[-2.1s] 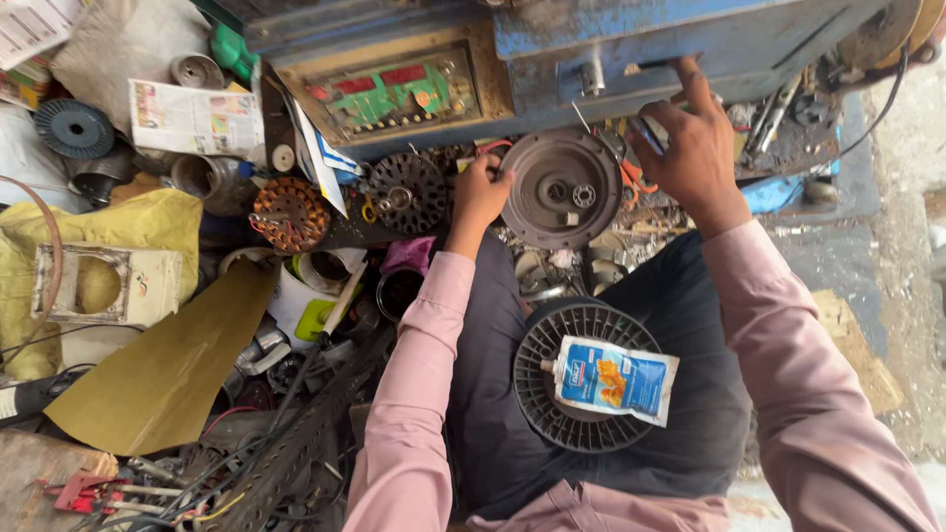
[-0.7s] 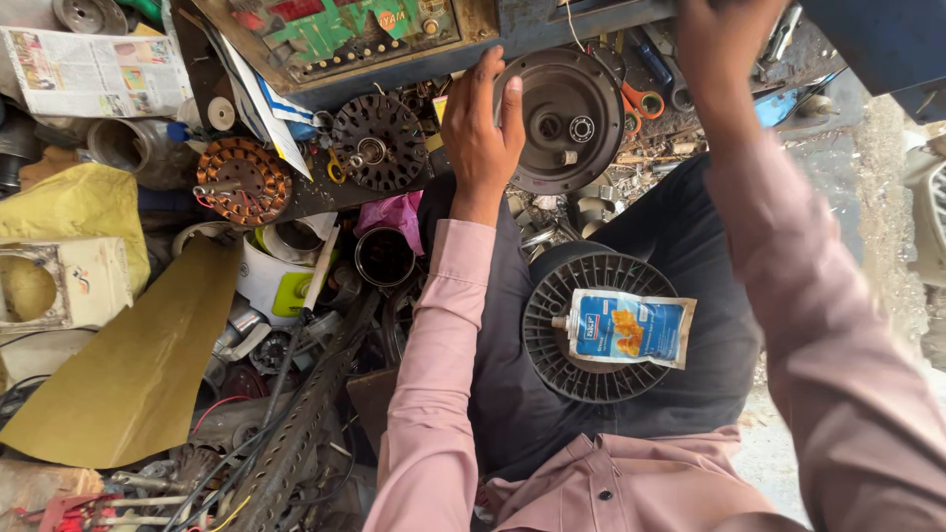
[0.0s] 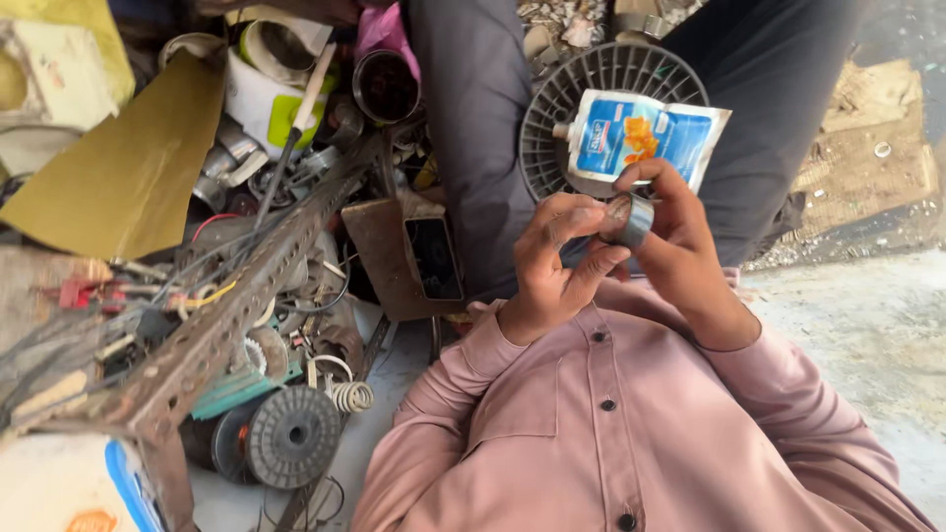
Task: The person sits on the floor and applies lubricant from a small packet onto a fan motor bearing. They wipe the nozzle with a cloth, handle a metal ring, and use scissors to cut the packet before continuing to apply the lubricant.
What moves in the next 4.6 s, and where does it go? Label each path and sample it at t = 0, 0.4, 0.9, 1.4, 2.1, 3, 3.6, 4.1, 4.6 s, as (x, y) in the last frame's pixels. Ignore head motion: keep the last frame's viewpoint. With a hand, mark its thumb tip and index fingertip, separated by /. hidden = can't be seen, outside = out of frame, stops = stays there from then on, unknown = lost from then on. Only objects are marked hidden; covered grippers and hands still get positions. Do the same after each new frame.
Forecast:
small roll of black tape: (628, 220) (631, 243) (623, 258) (637, 229) (650, 201) (613, 167) (604, 194) (600, 241) (590, 255)
left hand: (627, 246)/(595, 202) (587, 261)/(572, 219) (495, 207)/(508, 148) unknown
right hand: (614, 222)/(623, 184) (633, 217)/(625, 205) (507, 260)/(494, 174) (560, 268)/(534, 192) (641, 233)/(649, 211) (649, 152)/(641, 135) (619, 205)/(655, 179) (629, 262)/(651, 296) (620, 293)/(636, 314)

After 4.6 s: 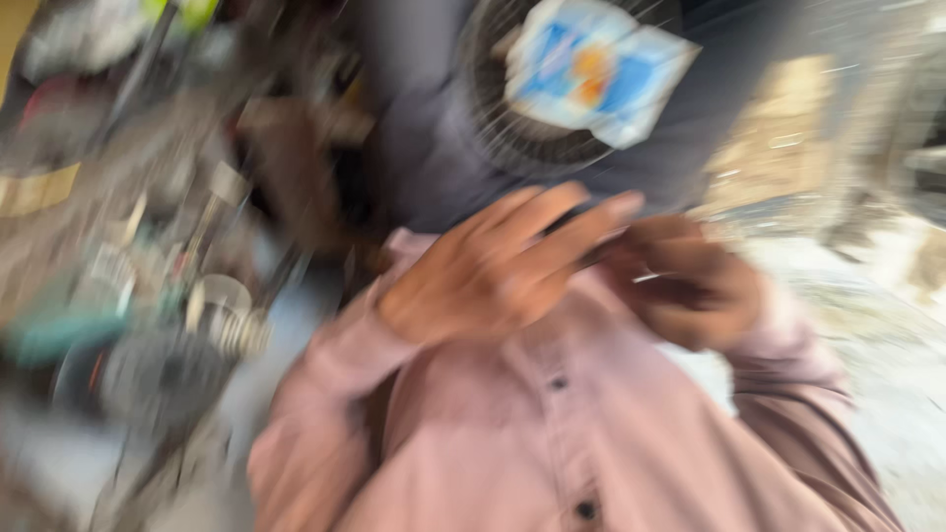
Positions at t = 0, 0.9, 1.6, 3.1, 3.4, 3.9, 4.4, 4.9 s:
small roll of black tape: (579, 229) (612, 238) (617, 235) (631, 213) (636, 206) (619, 204) (630, 201) (621, 183)
left hand: (563, 252)/(556, 239) (596, 259)/(599, 241) (601, 247)/(598, 232) (618, 229)/(608, 218) (613, 223)/(597, 218) (604, 225)/(583, 220) (609, 218)/(594, 216) (598, 191)/(590, 175)
right hand: (604, 280)/(625, 308) (620, 254)/(648, 291) (644, 263)/(672, 280) (647, 212)/(701, 253) (646, 202)/(703, 242) (649, 207)/(700, 229) (664, 181)/(721, 188) (652, 191)/(691, 206)

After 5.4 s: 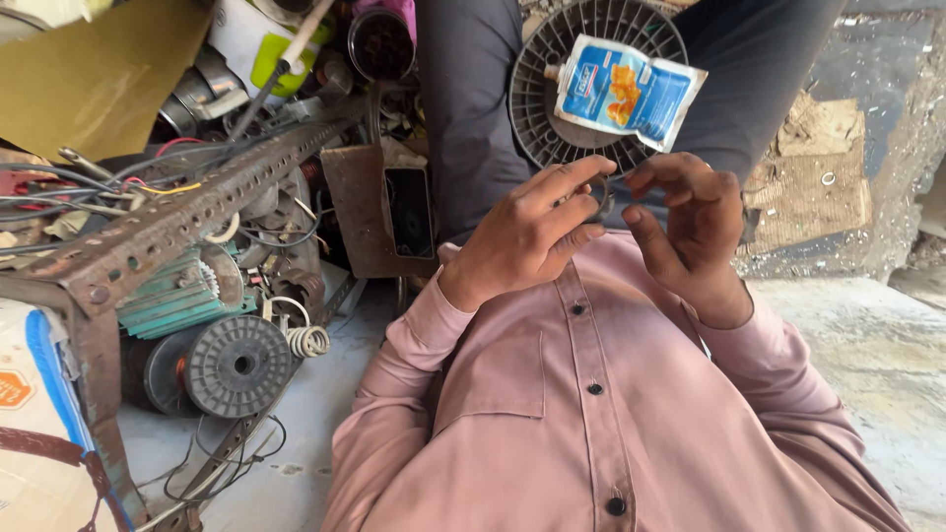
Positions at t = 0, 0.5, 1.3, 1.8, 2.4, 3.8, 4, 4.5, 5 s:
blue and white grease pouch: (628, 93) (628, 93) (628, 93) (622, 97) (593, 141) (581, 133) (581, 133) (581, 133) (579, 147)
small roll of black tape: (597, 198) (599, 209) (561, 175) (539, 161) (521, 157) (547, 163) (548, 162) (552, 156) (545, 155)
left hand: (604, 235)/(591, 211) (603, 254)/(593, 218) (571, 202)/(555, 182) (555, 195)/(533, 179) (556, 172)/(521, 148) (573, 188)/(539, 156) (573, 189)/(539, 158) (565, 177)/(543, 154) (566, 165)/(532, 168)
right hand: (628, 213)/(675, 192) (634, 189)/(664, 187) (616, 196)/(641, 198) (635, 144)/(672, 69) (586, 186)/(630, 145) (608, 153)/(640, 133) (595, 155)/(629, 129) (606, 147)/(642, 126) (608, 158)/(656, 107)

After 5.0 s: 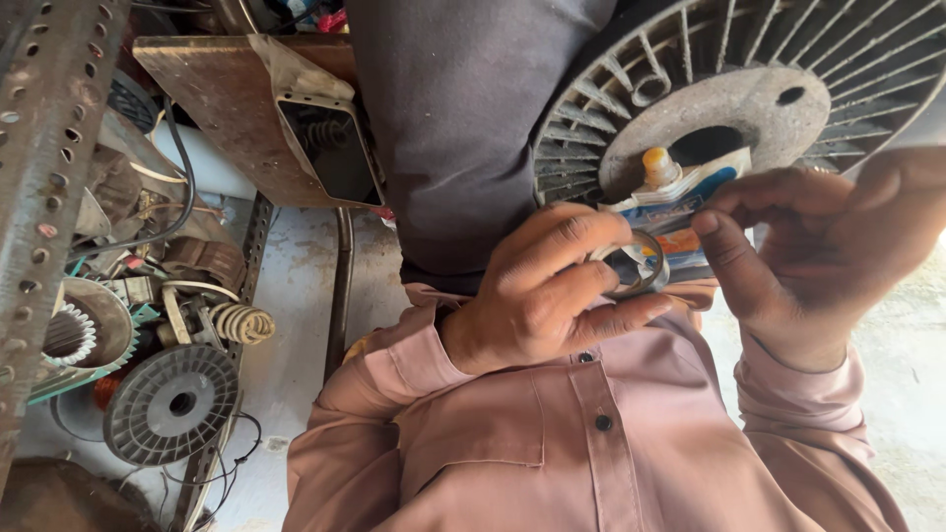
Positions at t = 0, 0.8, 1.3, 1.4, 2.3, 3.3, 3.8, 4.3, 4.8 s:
blue and white grease pouch: (683, 222) (684, 237) (680, 236) (679, 237) (678, 238) (685, 229) (699, 228) (700, 239) (702, 244)
small roll of black tape: (630, 265) (618, 259) (619, 258) (619, 258) (621, 253) (616, 249) (625, 263) (634, 274) (630, 267)
left hand: (669, 313)/(605, 286) (653, 297)/(590, 284) (654, 297)/(594, 281) (655, 298)/(589, 284) (658, 294)/(589, 284) (653, 285)/(603, 259) (657, 293)/(616, 262) (668, 302)/(643, 268) (664, 292)/(622, 264)
right hand: (718, 220)/(849, 173) (715, 216)/(847, 170) (715, 208)/(827, 183) (716, 207)/(831, 176) (713, 201)/(771, 184) (670, 213)/(683, 209) (656, 229)/(693, 178) (663, 233)/(684, 209) (669, 244)/(679, 223)

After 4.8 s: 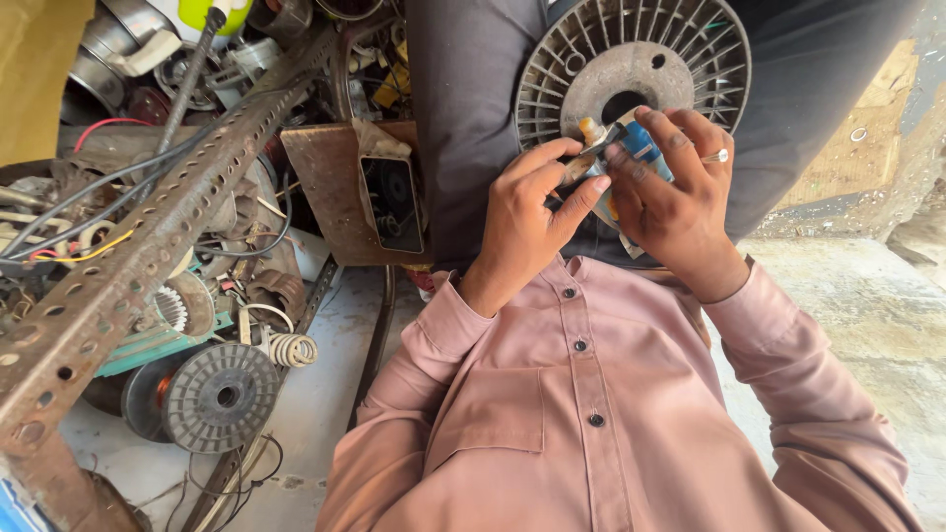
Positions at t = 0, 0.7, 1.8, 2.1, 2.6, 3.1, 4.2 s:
blue and white grease pouch: (636, 166) (628, 164) (644, 193) (649, 191) (643, 179) stops
small roll of black tape: (579, 170) (580, 171) (593, 187) (590, 182) (575, 181) (578, 177) (564, 180)
left hand: (604, 180)/(577, 176) (605, 181)/(577, 177) (620, 207)/(583, 203) (616, 198)/(581, 197) (602, 191)/(580, 189) (599, 186)/(584, 183) (586, 183)/(574, 181)
right hand: (616, 176)/(612, 146) (615, 174)/(618, 141) (617, 168)/(622, 136) (618, 160)/(630, 128) (693, 116)/(700, 68) (711, 44)/outside (800, 62)/(802, 9)

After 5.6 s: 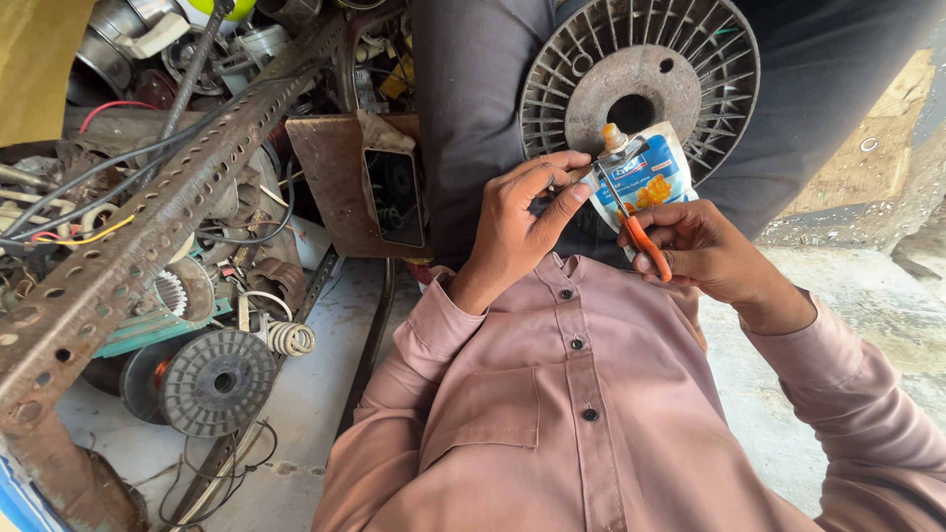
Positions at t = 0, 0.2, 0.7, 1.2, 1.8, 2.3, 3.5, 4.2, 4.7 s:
blue and white grease pouch: (647, 180) (647, 180) (647, 180) (647, 180) (647, 180) (647, 180) (684, 280) (684, 288) (670, 284)
small roll of black tape: (562, 180) (559, 182) (562, 183) (561, 184) (530, 99) (583, 80) stops
orange-handled scissors: (633, 225) (630, 224) (630, 224) (630, 222) (737, 114) (741, 97) (741, 128) stops
left hand: (585, 186)/(572, 186) (584, 188)/(570, 188) (585, 192)/(572, 190) (584, 194)/(571, 192) (541, 128)/(532, 116) (593, 138)/(582, 107) (681, 298)/(687, 271) (689, 304)/(683, 281) (692, 308)/(683, 278)
right hand: (645, 265)/(623, 240) (641, 263)/(620, 235) (640, 262)/(623, 235) (640, 262)/(625, 239) (720, 153)/(755, 132) (701, 156)/(720, 125) (746, 294)/(820, 280) (736, 308)/(791, 247) (730, 288)/(773, 230)

